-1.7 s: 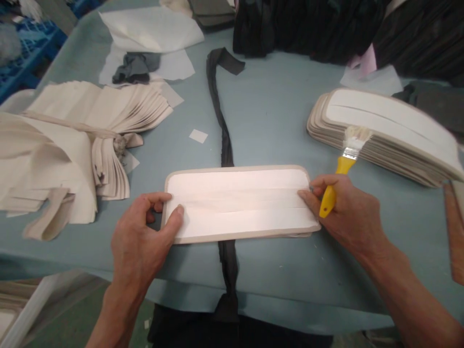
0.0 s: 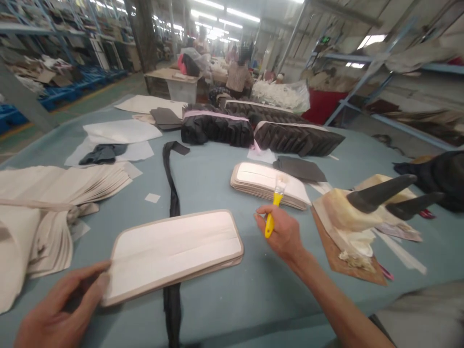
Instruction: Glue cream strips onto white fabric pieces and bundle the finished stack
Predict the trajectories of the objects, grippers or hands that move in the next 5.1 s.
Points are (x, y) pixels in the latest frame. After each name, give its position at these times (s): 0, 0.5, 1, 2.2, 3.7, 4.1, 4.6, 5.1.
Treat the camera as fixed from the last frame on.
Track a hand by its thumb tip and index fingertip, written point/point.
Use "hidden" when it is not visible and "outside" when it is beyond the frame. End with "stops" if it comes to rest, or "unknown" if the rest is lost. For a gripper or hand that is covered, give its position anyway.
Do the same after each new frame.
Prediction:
yellow-handled glue brush: (276, 204) (210, 194) (205, 202) (209, 201) (284, 177) (282, 173) (290, 175) (241, 199)
white fabric panel with beige border: (270, 178) (270, 178) (270, 178) (270, 178) (271, 178) (271, 181) (280, 187) (230, 215)
right hand: (258, 215)/(258, 215) (196, 209)/(195, 206) (193, 217)/(190, 215) (201, 212)/(198, 210) (270, 190)/(272, 185) (262, 194)/(277, 186) (274, 199)/(290, 188) unknown

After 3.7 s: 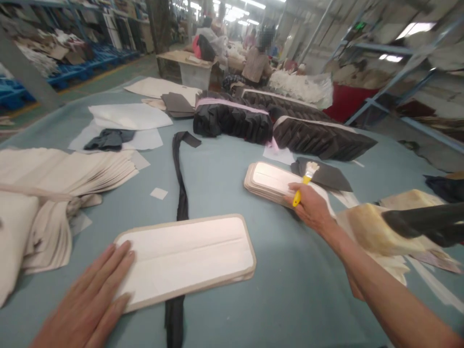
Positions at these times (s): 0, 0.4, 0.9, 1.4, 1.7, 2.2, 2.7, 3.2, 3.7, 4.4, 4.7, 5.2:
yellow-handled glue brush: (304, 183) (304, 178) (314, 183) (259, 208) (202, 236) (182, 247) (184, 245) (189, 246) (176, 249) (127, 277) (146, 271) (222, 252)
white fabric panel with beige border: (289, 183) (287, 186) (298, 194) (241, 224) (183, 255) (167, 264) (172, 262) (177, 259) stops
right hand: (286, 196)/(288, 190) (277, 200)/(294, 192) (291, 207)/(310, 196) unknown

